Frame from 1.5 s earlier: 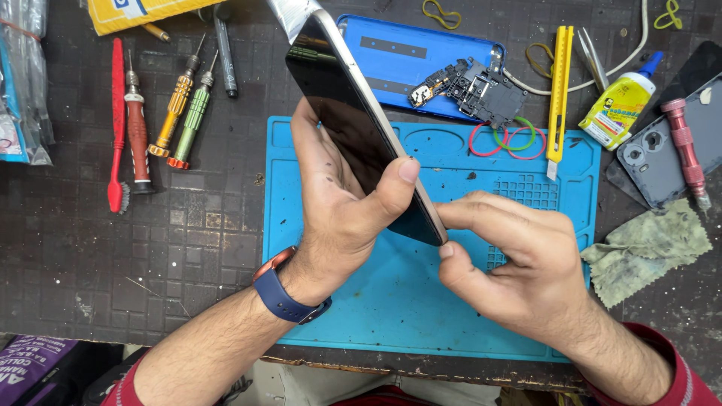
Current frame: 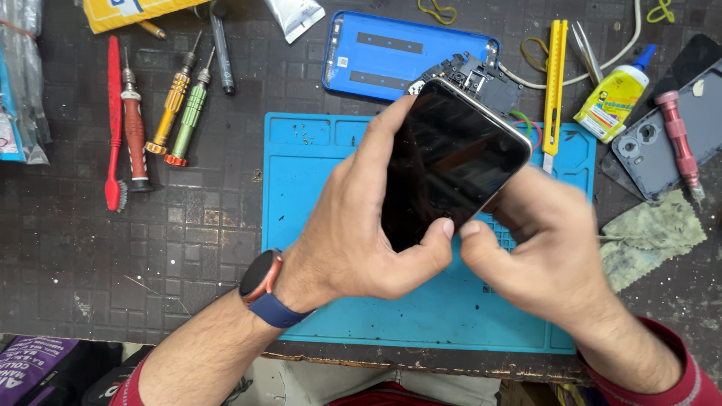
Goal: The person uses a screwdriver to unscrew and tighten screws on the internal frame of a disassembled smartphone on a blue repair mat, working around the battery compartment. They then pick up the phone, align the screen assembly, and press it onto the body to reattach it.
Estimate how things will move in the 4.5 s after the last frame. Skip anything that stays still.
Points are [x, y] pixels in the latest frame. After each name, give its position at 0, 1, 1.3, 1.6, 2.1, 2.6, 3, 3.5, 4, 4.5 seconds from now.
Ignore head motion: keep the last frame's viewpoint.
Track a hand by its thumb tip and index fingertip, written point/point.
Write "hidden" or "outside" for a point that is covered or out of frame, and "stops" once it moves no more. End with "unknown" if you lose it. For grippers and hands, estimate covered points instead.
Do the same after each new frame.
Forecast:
black-screen smartphone without back cover: [451, 161] [450, 176] [456, 186] [434, 157] [431, 155] [441, 165] [448, 173] [458, 189] [461, 194] [463, 206]
left hand: [447, 233]/[406, 103] [470, 242]/[412, 104] [475, 257]/[417, 107] [462, 205]/[402, 98] [456, 212]/[394, 97] [460, 239]/[397, 99] [464, 251]/[406, 109] [471, 262]/[423, 119] [472, 259]/[447, 122] [447, 253]/[469, 128]
right hand: [474, 223]/[469, 173] [481, 223]/[492, 101] [459, 233]/[462, 134] [466, 240]/[441, 162] [457, 227]/[439, 170] [479, 210]/[463, 207] [487, 216]/[502, 121] [510, 198]/[516, 133] [543, 195]/[534, 163] [548, 231]/[506, 170]

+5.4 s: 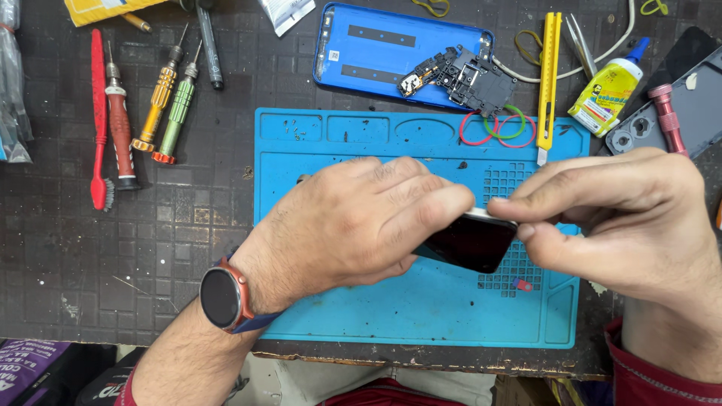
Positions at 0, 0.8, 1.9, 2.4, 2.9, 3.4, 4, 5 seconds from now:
black-screen smartphone without back cover: [457, 239] [468, 257] [480, 149] [401, 154] [350, 144] [349, 143] [389, 123] [451, 131]
left hand: [417, 233]/[460, 191] [453, 238]/[483, 231] [450, 207]/[374, 81] [431, 206]/[407, 101] [423, 179]/[387, 91] [451, 206]/[359, 94] [446, 223]/[369, 72] [442, 241]/[383, 61]
right hand: [530, 234]/[515, 210] [534, 249]/[527, 235] [492, 218]/[539, 200] [427, 246]/[449, 206] [422, 258]/[421, 219] [424, 251]/[425, 224] [454, 227]/[459, 207] [468, 227]/[483, 170]

